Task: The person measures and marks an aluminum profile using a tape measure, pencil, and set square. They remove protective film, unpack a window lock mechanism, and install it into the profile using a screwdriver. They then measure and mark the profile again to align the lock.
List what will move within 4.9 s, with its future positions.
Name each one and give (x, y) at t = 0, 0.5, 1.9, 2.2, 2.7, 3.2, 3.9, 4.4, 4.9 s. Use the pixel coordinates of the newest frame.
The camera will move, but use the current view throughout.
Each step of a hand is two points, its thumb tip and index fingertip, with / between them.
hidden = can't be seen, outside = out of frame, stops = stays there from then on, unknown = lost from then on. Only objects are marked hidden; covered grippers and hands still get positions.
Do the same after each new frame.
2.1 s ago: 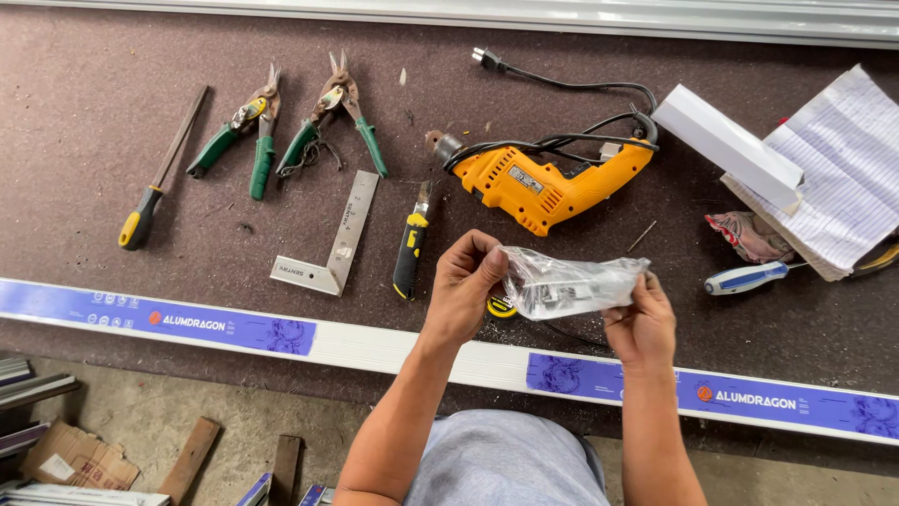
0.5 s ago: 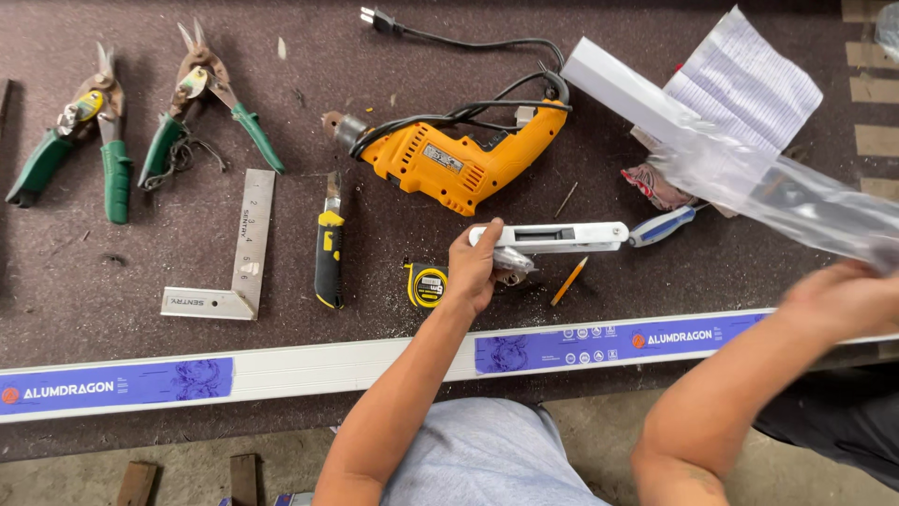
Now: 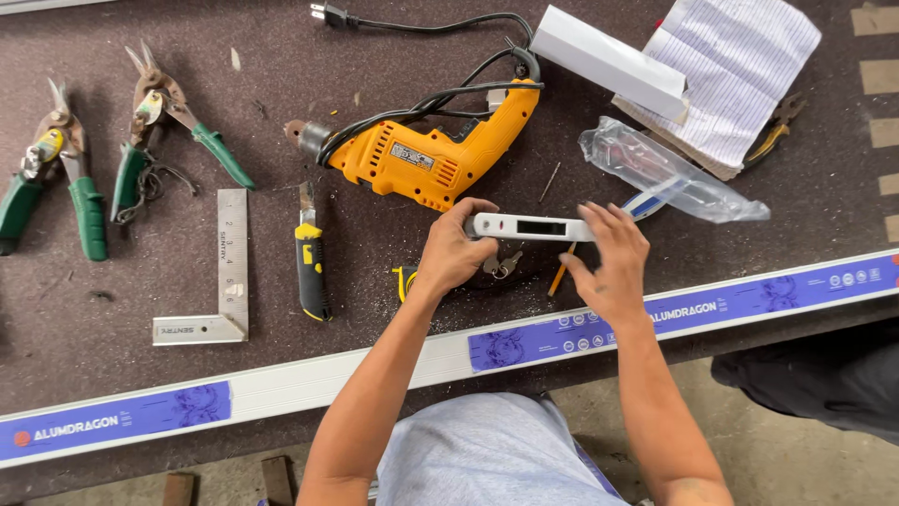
white lock half with dark slot: (534, 226) (498, 239) (328, 359) (323, 355) (305, 356) (320, 349) (392, 328) (404, 337) (417, 342)
white lock half with recessed grip: (511, 240) (483, 249) (313, 370) (313, 366) hidden hidden (369, 338) (384, 344) (400, 346)
blue and white screwdriver: (655, 198) (655, 198) (655, 198) (655, 198) (655, 198) (651, 217) (705, 232) (642, 282) (575, 266)
left hand: (491, 242)/(492, 212) (455, 253)/(449, 207) (341, 356)/(326, 321) (329, 341)/(317, 315) (296, 345)/(305, 306) (316, 340)/(323, 297) (398, 332)/(386, 299) (416, 342)/(404, 316) (433, 354)/(411, 310)
right hand: (566, 259)/(585, 214) (506, 295)/(510, 251) (472, 354)/(469, 343) (469, 311)/(471, 310) (483, 310)/(484, 307) (656, 229)/(651, 197) (636, 216)/(648, 208) (581, 280)/(589, 271) (520, 273)/(525, 257)

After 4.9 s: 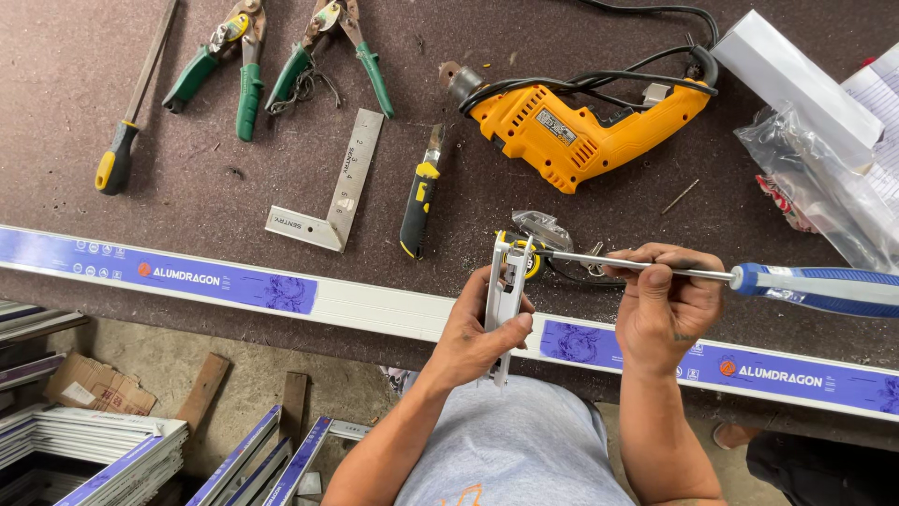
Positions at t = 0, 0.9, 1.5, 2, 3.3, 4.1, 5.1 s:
white lock half with dark slot: (514, 302) (540, 323) (540, 314) (545, 320) (553, 312) (558, 283) (564, 259)
white lock half with recessed grip: (496, 299) (519, 321) (516, 311) (520, 319) (530, 310) (536, 283) (541, 255)
blue and white screwdriver: (751, 278) (780, 270) (765, 230) (770, 232) (786, 238) (711, 248) (665, 275)
left hand: (529, 319)/(516, 271) (551, 326)/(540, 278) (548, 311)/(536, 276) (548, 308)/(544, 276) (561, 311)/(550, 266) (567, 309)/(547, 259) (572, 288)/(551, 234)
right hand: (657, 270)/(666, 257) (669, 263)/(672, 249) (660, 235)/(674, 224) (656, 252)/(684, 213) (623, 242)/(673, 189) (641, 248)/(653, 223) (602, 250)/(621, 247)

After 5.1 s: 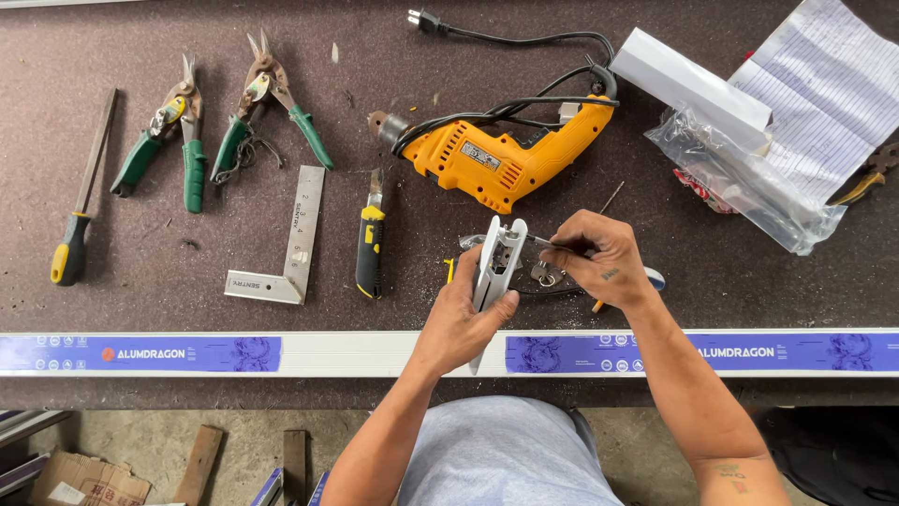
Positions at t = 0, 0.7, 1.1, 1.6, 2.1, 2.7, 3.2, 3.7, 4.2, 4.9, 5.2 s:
white lock half with dark slot: (506, 270) (525, 285) (520, 290) (477, 243) (472, 239) (498, 233) (517, 238) (502, 230) (469, 234) (453, 217) (463, 215)
white lock half with recessed grip: (485, 270) (504, 284) (497, 287) (449, 245) (445, 238) (474, 238) (492, 243) (480, 231) (443, 234) (425, 219) (438, 216)
blue and white screwdriver: (618, 267) (580, 247) (608, 250) (646, 292) (646, 302) (636, 291) (612, 270) (623, 292) (595, 287) (660, 310) (667, 315)
small silver screw: (538, 240) (556, 244) (568, 247) hidden hidden hidden hidden hidden hidden hidden hidden
left hand: (517, 296)/(491, 248) (537, 309)/(526, 261) (531, 298)/(522, 267) (467, 228)/(476, 221) (474, 230)/(459, 200) (506, 255)/(492, 208) (525, 269)/(516, 235) (508, 239)/(495, 205) (454, 219)/(471, 215) (448, 220)/(461, 201) (477, 232)/(472, 207)
right hand: (542, 255)/(558, 249) (552, 249)/(552, 249) (584, 260)/(587, 237) (559, 284)/(551, 275) (538, 319)/(537, 308) (551, 321)/(534, 305) (535, 314)/(540, 303) (533, 313)/(547, 307) (574, 279)/(574, 277) (591, 315)/(589, 303) (582, 318)/(585, 306)

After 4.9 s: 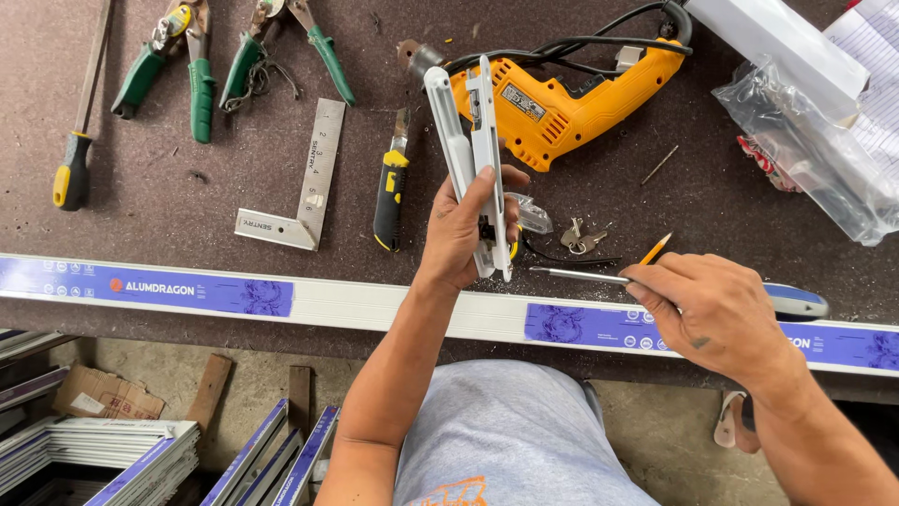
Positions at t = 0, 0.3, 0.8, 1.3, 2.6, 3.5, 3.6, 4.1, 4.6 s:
white lock half with dark slot: (490, 166) (503, 164) (566, 159) (541, 157) (564, 163) (560, 177) (569, 185) (604, 195) (562, 218)
white lock half with recessed grip: (458, 166) (473, 163) (527, 161) (506, 153) (525, 166) (519, 178) (525, 186) (496, 201) (443, 166)
blue and white screwdriver: (716, 291) (725, 299) (713, 295) (714, 268) (704, 255) (715, 250) (699, 257) (677, 236) (671, 234)
left hand: (485, 169)/(501, 147) (518, 186)/(512, 155) (562, 217)/(558, 178) (552, 182)/(546, 165) (565, 171)/(556, 147) (548, 188)/(555, 156) (559, 199)/(563, 159) (489, 189)/(531, 171) (441, 201)/(422, 169)
right hand: (633, 288)/(633, 275) (624, 292)/(628, 278) (619, 289)/(626, 290) (616, 276)/(623, 259) (614, 264)/(610, 245) (602, 252)/(612, 222) (579, 265)/(590, 226) (646, 248)/(619, 220) (639, 252)/(615, 230)

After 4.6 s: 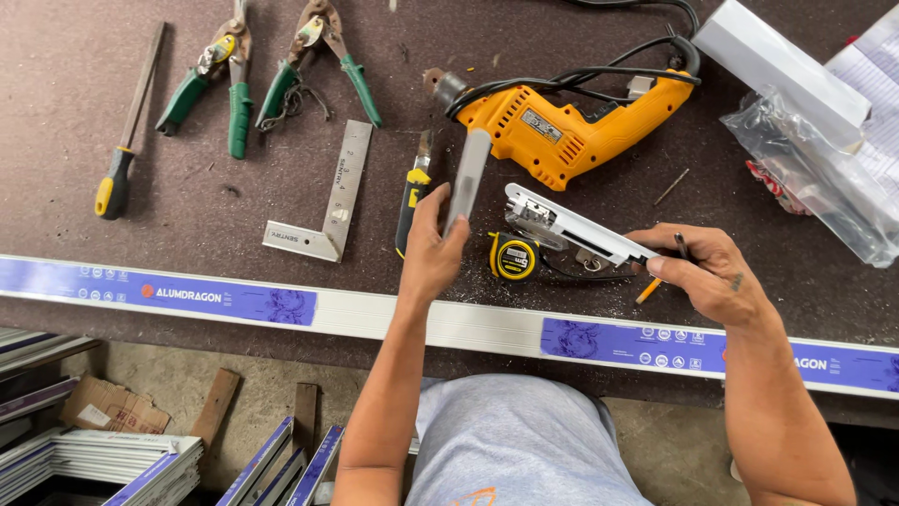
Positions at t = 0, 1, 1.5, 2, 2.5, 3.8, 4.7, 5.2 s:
white lock half with dark slot: (579, 229) (461, 249) (480, 231) stops
white lock half with recessed grip: (465, 183) (442, 191) (447, 158) (442, 188) (449, 256) (315, 255) (336, 252) (346, 252)
blue and white screwdriver: (683, 247) (675, 157) stops
yellow tape measure: (514, 257) (514, 257) (577, 258) (580, 288) (524, 311) (557, 328) (580, 364) (570, 341)
left hand: (461, 215)/(445, 185) (463, 284)/(451, 259) (454, 202)/(439, 185) (445, 213)/(440, 191) (474, 297)/(466, 260) (256, 268)/(341, 248) (257, 261)/(330, 255) (265, 268)/(340, 247)
right hand: (651, 268)/(628, 246) (585, 261)/(601, 218) (570, 294)/(574, 219) (576, 318)/(565, 243) (523, 345)/(511, 279) (542, 341)/(538, 303) (574, 382)/(549, 342) (556, 358)/(542, 321)

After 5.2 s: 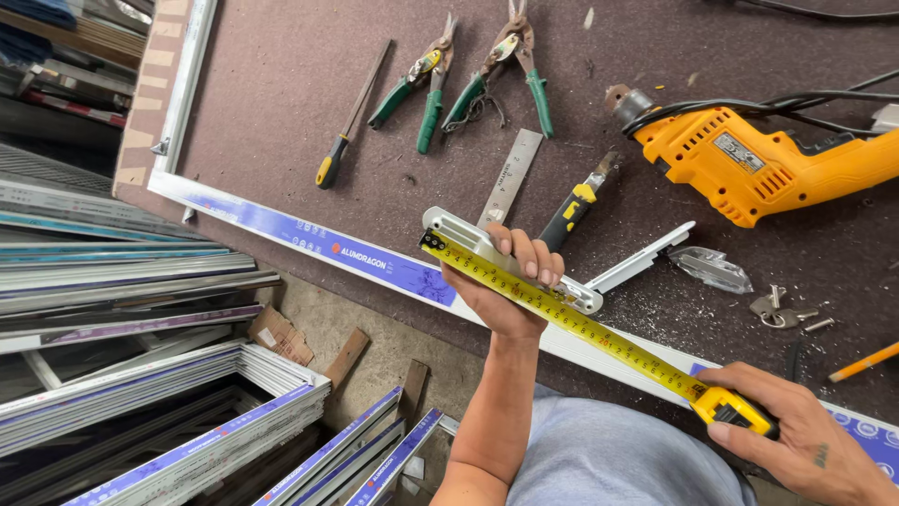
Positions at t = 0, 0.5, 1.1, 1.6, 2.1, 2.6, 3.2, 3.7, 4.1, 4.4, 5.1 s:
white lock half with recessed grip: (508, 260) (513, 254) (511, 256) (519, 261) (519, 261) (520, 262) (524, 263) (519, 267) (520, 268) stops
yellow tape measure: (736, 413) (734, 415) (736, 420) (727, 420) (732, 422) (737, 426) (735, 423) (731, 422) (736, 425) (741, 424) (749, 431)
left hand: (435, 260)/(503, 254) (438, 257)/(509, 252) (438, 255)/(508, 255) (435, 260)/(514, 259) (434, 260)/(514, 258) (437, 256)/(516, 258) (436, 265)/(516, 260) (430, 275)/(512, 265) (434, 269)/(511, 266) (436, 265)/(512, 262) (443, 264)/(519, 262)
right hand: (713, 427)/(701, 380) (710, 430)/(699, 381) (719, 437)/(703, 392) (702, 435)/(693, 387) (705, 438)/(698, 387) (723, 440)/(697, 396) (729, 424)/(700, 398) (720, 420)/(696, 397) (721, 426)/(697, 399) (735, 430)/(702, 399) (743, 410)/(705, 398)

